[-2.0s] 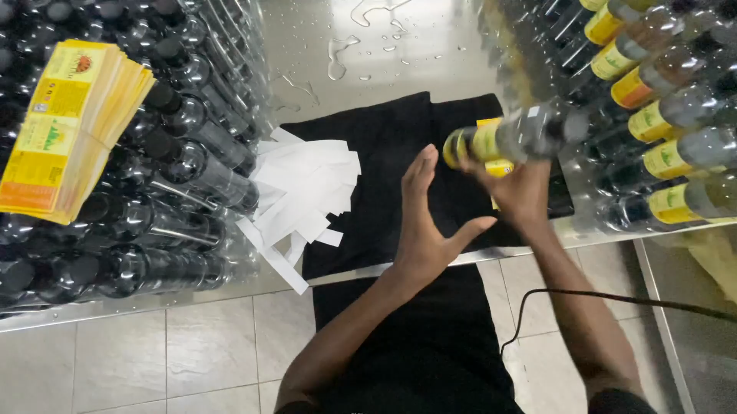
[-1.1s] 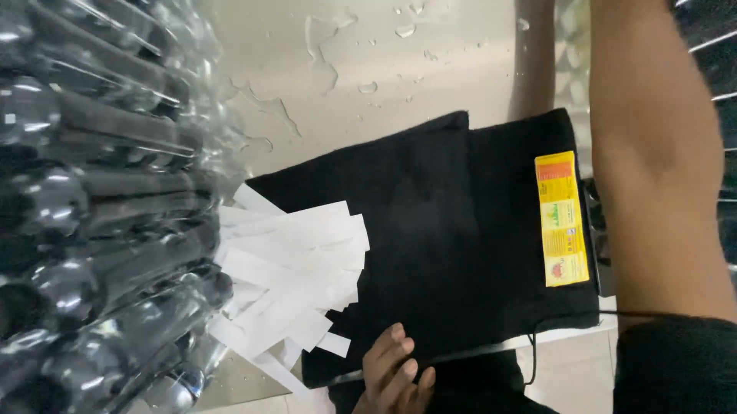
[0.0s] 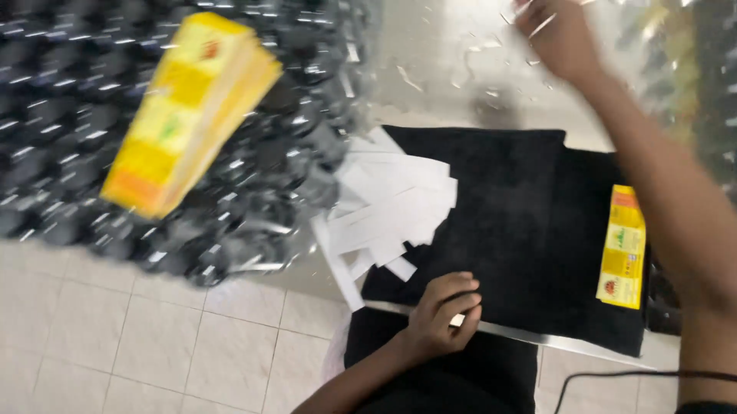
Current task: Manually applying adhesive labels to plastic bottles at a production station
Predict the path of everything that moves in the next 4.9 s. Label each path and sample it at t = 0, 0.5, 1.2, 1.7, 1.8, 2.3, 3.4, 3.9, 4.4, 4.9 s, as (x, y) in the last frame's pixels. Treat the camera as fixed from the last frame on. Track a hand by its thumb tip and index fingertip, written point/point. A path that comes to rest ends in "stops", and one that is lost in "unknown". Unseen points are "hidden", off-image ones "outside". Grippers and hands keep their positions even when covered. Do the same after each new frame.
clear plastic bottle with black cap: (320, 184) (302, 180) (520, 251) stops
yellow adhesive label: (623, 246) (623, 246) (623, 246) (623, 246) (623, 246) (622, 255) (528, 289) (482, 261) (512, 315) (490, 298)
white label backing strip: hidden hidden hidden hidden hidden (616, 251) (527, 290) (503, 296) (496, 363) (483, 311)
left hand: (477, 308)/(476, 299) (353, 371)/(345, 369) (474, 392)/(480, 380) (487, 348)/(493, 331) (491, 344)/(498, 328) (508, 336)/(514, 308) (535, 317)/(532, 301) (467, 269)/(452, 243) (513, 345)/(503, 325) outside/(496, 356)
right hand: (504, 48)/(502, 34) (287, 212)/(322, 171) (516, 231)/(523, 231) (582, 285)/(614, 264) (589, 300)/(621, 279) (634, 323)/(648, 309) (543, 323)/(550, 301) (537, 366)/(537, 355) (562, 355)/(559, 341) (514, 365)/(506, 350)

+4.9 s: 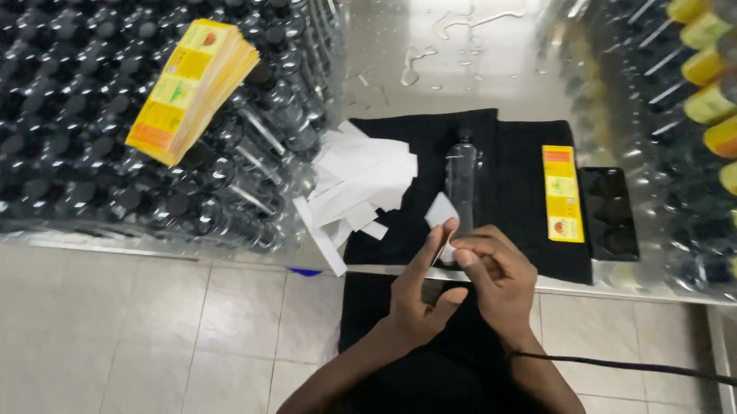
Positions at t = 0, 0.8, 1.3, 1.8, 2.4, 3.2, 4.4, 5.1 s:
clear plastic bottle with black cap: (463, 186) (463, 186) (463, 186) (465, 182) (473, 192) (459, 206) stops
yellow adhesive label: (444, 221) (542, 204) (443, 211) (391, 194) (458, 195) (483, 201) (472, 199) (470, 197)
white label backing strip: (446, 244) (347, 173) (365, 150) stops
left hand: (460, 288)/(437, 231) (304, 157)/(308, 143) (413, 199)/(425, 187) (366, 181)/(352, 170) (439, 192)/(428, 186) (463, 193)/(452, 191) (445, 185)/(437, 181) (445, 181)/(437, 181)
right hand: (460, 250)/(454, 244) (621, 228)/(607, 210) (475, 255)/(457, 254) (436, 238)/(458, 197) (458, 232)/(491, 198) (485, 192)/(491, 195) (480, 195)/(485, 200) (480, 195)/(484, 198)

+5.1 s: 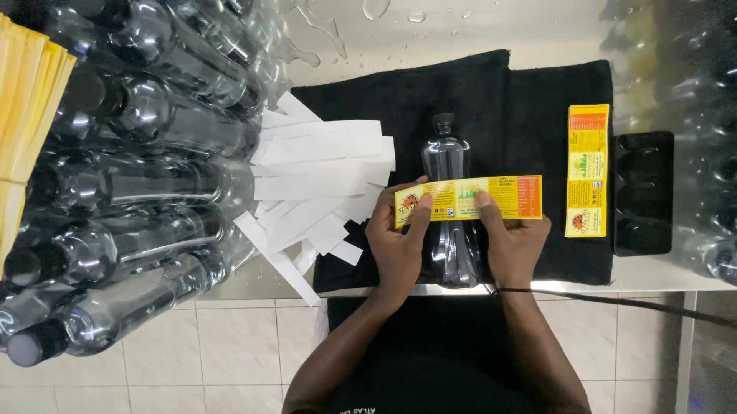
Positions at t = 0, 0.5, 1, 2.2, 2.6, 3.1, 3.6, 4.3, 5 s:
clear plastic bottle with black cap: (450, 202) (450, 202) (450, 202) (450, 202) (452, 197) (466, 199) (482, 230) (425, 257) (440, 230)
yellow adhesive label: (468, 199) (465, 199) (466, 198) (464, 199) (469, 195) (473, 229) (501, 310) (437, 298) (470, 280)
left hand: (436, 203)/(424, 196) (432, 204)/(422, 196) (433, 206)/(421, 196) (438, 203)/(421, 200) (440, 199)/(426, 201) (445, 234)/(432, 209) (453, 367)/(444, 299) (381, 280)/(419, 223) (392, 281)/(440, 217)
right hand: (481, 199)/(486, 197) (482, 199)/(487, 201) (480, 198)/(487, 196) (472, 196)/(488, 196) (470, 194)/(488, 190) (442, 263)/(464, 236) (452, 282)/(515, 258) (455, 286)/(478, 289) (440, 312)/(522, 251)

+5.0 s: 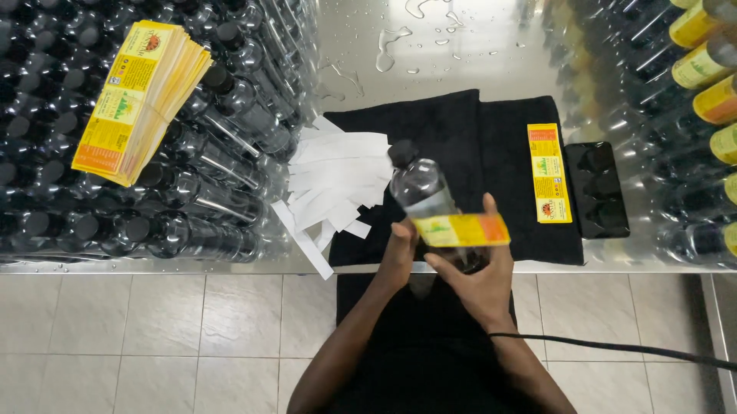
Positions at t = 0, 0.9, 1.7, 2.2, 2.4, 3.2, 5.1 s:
clear plastic bottle with black cap: (433, 209) (425, 217) (425, 219) (425, 215) (427, 215) (486, 223) hidden
yellow adhesive label: (454, 230) (435, 228) (430, 230) (430, 225) (431, 223) (468, 242) hidden
left hand: (392, 227)/(431, 191) (442, 232)/(440, 179) (440, 213)/(430, 185) (444, 209)/(433, 189) (445, 208)/(434, 187) (509, 276)/(466, 186) (448, 219)/(442, 202)
right hand: (430, 254)/(490, 202) (436, 273)/(449, 219) (429, 271)/(482, 212) (430, 262)/(486, 214) (433, 257)/(486, 216) (447, 254)/(486, 212) unknown

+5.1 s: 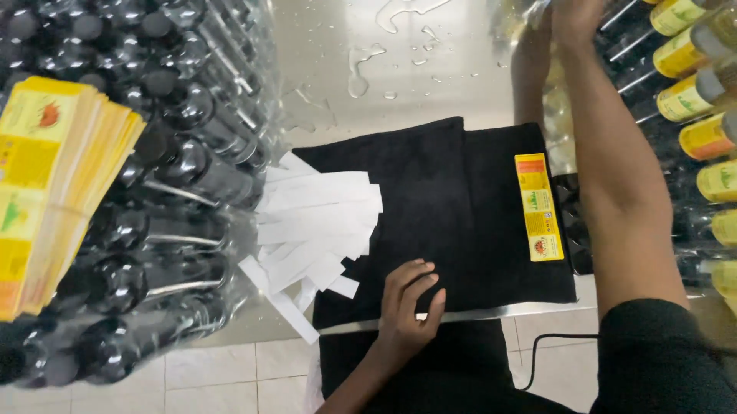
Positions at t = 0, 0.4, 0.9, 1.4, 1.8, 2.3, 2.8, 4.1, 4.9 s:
clear plastic bottle with black cap: (201, 173) (201, 173) (201, 173) (202, 174) (228, 160) (443, 239) (444, 267) (454, 285) (454, 285)
yellow adhesive label: (538, 207) (538, 207) (538, 207) (538, 207) (538, 207) (538, 207) (538, 207) (470, 260) (488, 303)
white label backing strip: hidden hidden hidden hidden hidden hidden hidden (474, 267) (493, 311)
left hand: (443, 293)/(436, 278) (441, 303)/(439, 291) (442, 313)/(442, 306) (435, 374)/(441, 371) outside (437, 408)/(441, 402) (439, 360)/(446, 344) (445, 308)/(415, 252) (478, 331)/(478, 317)

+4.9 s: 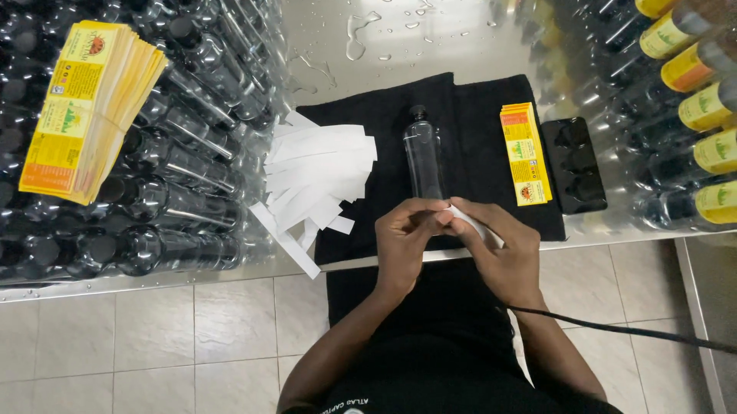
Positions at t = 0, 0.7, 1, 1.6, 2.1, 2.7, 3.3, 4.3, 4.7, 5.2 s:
clear plastic bottle with black cap: (425, 164) (425, 164) (425, 164) (425, 164) (425, 164) (425, 164) (424, 166) (417, 178) stops
yellow adhesive label: (473, 223) (404, 206) (432, 214) (432, 193) (455, 212) (453, 177) (340, 199) (427, 192) (434, 197) (430, 177)
white label backing strip: (473, 223) (417, 231) (436, 249) (459, 216) (424, 229) (320, 145) stops
left hand: (447, 215)/(448, 205) (375, 185)/(357, 178) (413, 209)/(409, 213) (438, 258)/(435, 222) (406, 225)/(432, 218) (341, 188)/(345, 170) (311, 185)/(300, 182) (398, 186)/(389, 179) (402, 190)/(395, 187) (396, 166)/(388, 154)
right hand: (452, 225)/(454, 204) (551, 229)/(523, 230) (516, 205)/(503, 189) (484, 209)/(480, 205) (436, 236)/(434, 227) (504, 203)/(499, 203) (408, 236)/(419, 185) (444, 211)/(454, 188) (438, 192)/(451, 182) (437, 169)/(447, 165)

